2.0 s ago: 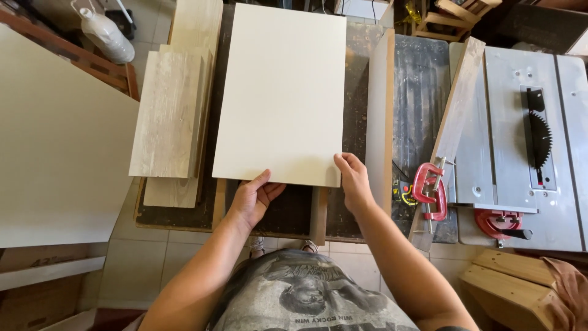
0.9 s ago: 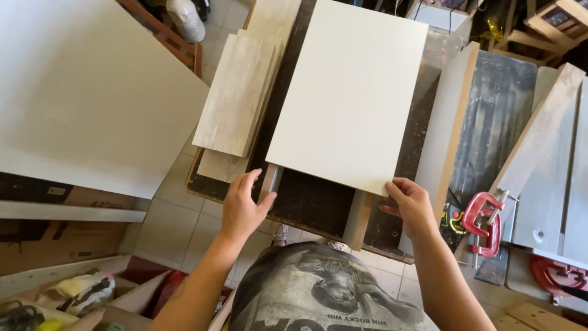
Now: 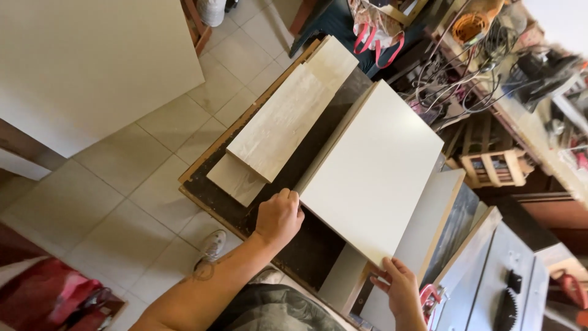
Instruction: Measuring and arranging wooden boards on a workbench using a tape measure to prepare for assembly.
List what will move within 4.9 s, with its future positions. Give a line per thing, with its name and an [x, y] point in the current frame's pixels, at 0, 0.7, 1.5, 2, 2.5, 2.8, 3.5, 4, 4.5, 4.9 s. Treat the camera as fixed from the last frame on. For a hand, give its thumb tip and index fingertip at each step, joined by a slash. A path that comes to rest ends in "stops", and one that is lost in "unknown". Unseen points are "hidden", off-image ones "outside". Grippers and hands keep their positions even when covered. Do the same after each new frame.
white rectangular panel: [372, 167] [374, 170] [374, 169] [375, 169] [378, 171] [375, 174] [372, 178] [380, 169] stops
left hand: [293, 207]/[291, 210] [294, 213]/[294, 210] [301, 211]/[298, 193] [304, 211]/[301, 190] [325, 199]/[318, 175] [371, 140]/[354, 125] [362, 119]/[358, 105] [321, 179]/[316, 165] [308, 214]/[298, 193] [297, 211]/[292, 197]
right hand: [384, 259]/[378, 262] [385, 251]/[382, 249] [384, 251]/[382, 250] [385, 250]/[383, 249] [397, 231]/[405, 224] [409, 195]/[418, 186] [410, 190]/[418, 177] [390, 233]/[408, 220] [363, 269]/[404, 249] [355, 273]/[380, 262]

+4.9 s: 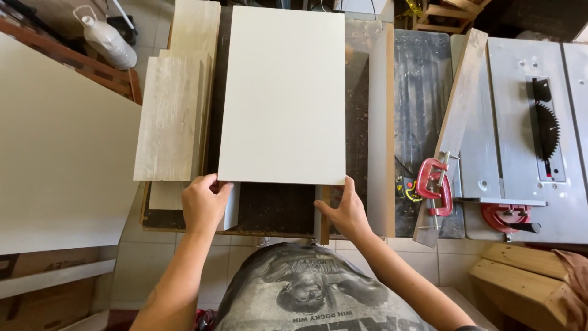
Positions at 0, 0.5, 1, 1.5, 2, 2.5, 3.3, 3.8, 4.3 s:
left hand: [228, 186]/[216, 178] [227, 184]/[217, 176] [230, 191]/[216, 184] [232, 191]/[216, 184] [226, 186]/[217, 183] [218, 186]/[211, 182] [294, 196]/[296, 194] [325, 249]/[334, 222] [318, 246]/[329, 220]
right hand: [314, 203]/[339, 177] [315, 204]/[339, 180] [317, 210]/[341, 185] [317, 210]/[339, 186] [337, 184]/[335, 185] [366, 191]/[376, 186] [377, 215]/[387, 193] [371, 241]/[383, 203] [377, 239]/[380, 204]

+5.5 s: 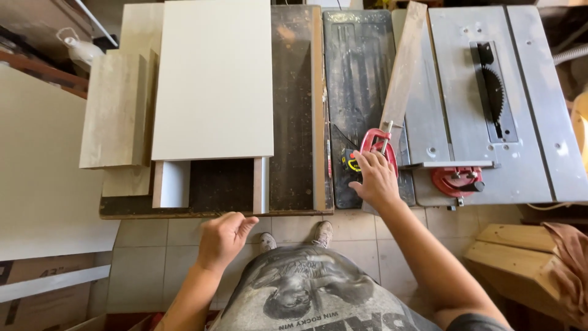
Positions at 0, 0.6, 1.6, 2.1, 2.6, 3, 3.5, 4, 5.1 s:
black and yellow tape measure: [352, 161] [348, 156] [291, 254] [344, 222] [346, 209] [346, 199] stops
left hand: [255, 221]/[240, 235] [253, 230]/[250, 237] [275, 265]/[264, 263] [171, 230]/[169, 236] [154, 210]/[152, 211] [158, 202]/[156, 207] stops
right hand: [353, 186]/[353, 156] [342, 176]/[350, 141] [279, 273]/[282, 247] [349, 229]/[341, 222] [341, 206]/[342, 208] [342, 200]/[342, 204] [343, 196]/[341, 204] [345, 196]/[345, 208] [340, 200]/[341, 206]

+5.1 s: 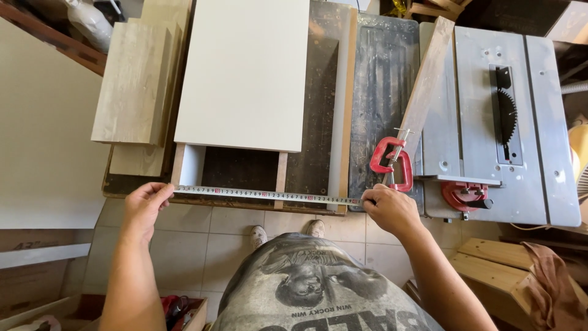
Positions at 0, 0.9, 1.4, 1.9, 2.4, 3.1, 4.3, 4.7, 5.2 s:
black and yellow tape measure: [370, 202] [362, 206] [357, 185] [356, 173] [356, 173] [355, 174] [355, 192] [355, 196] [354, 199]
left hand: [174, 186]/[170, 189] [173, 193]/[172, 196] [175, 171]/[172, 176] [179, 164]/[177, 168] [179, 164]/[176, 168] [179, 163]/[176, 165] [169, 181]/[165, 179] [173, 185]/[170, 182] [169, 186]/[166, 182]
right hand: [364, 203]/[362, 209] [358, 205]/[356, 207] [352, 184]/[350, 188] [351, 173]/[349, 175] [350, 173]/[349, 176] [349, 174]/[348, 177] [351, 192]/[348, 196] [350, 196]/[348, 198] [350, 199]/[348, 202]

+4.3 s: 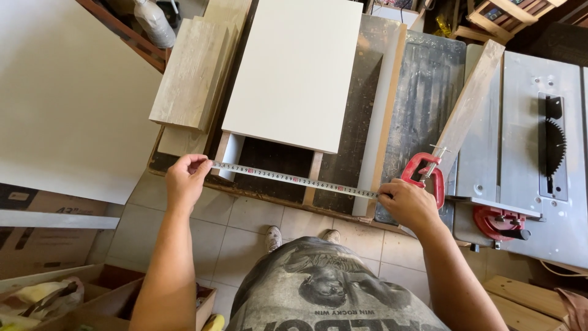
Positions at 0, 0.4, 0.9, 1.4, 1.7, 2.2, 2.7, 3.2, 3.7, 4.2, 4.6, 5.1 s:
black and yellow tape measure: [387, 197] [385, 201] [385, 203] [387, 206] [390, 191] [389, 172] [388, 170] [386, 190] [387, 208] [386, 208] [388, 208] [390, 200]
left hand: [211, 162]/[207, 160] [213, 167]/[210, 164] [210, 167]/[208, 163] [211, 169]/[208, 163] [214, 155]/[211, 151] [219, 133]/[218, 129] [219, 134]/[218, 130] [210, 154]/[210, 147] [214, 170]/[212, 165] stops
right hand: [382, 196]/[378, 200] [381, 200]/[377, 203] [380, 204]/[377, 207] [382, 206]/[379, 208] [383, 190]/[380, 192] [384, 173]/[380, 176] [385, 171]/[379, 173] [382, 190]/[378, 192] [382, 208]/[379, 210] [382, 207]/[378, 210] [384, 207]/[380, 210] [386, 198]/[382, 202]

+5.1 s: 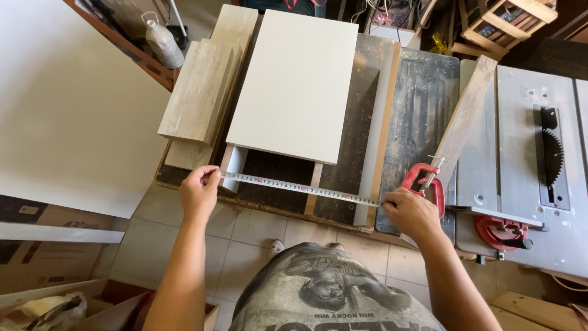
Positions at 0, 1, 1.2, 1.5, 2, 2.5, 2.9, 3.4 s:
black and yellow tape measure: [390, 205] [382, 216] [380, 219] [376, 226] [361, 233] [400, 196] [410, 144] [401, 146]
left hand: [219, 173]/[217, 169] [269, 188]/[268, 192] [288, 198]/[287, 197] [299, 206]/[294, 207] [330, 233]/[323, 228] [309, 222]/[307, 219] [316, 231]/[315, 228] [301, 242]/[299, 240]
right hand: [385, 203]/[382, 207] [376, 214]/[371, 215] [375, 219]/[370, 221] [371, 226]/[367, 227] [354, 235]/[351, 235] [398, 200]/[390, 197] [408, 143]/[403, 150] [392, 145]/[394, 143]

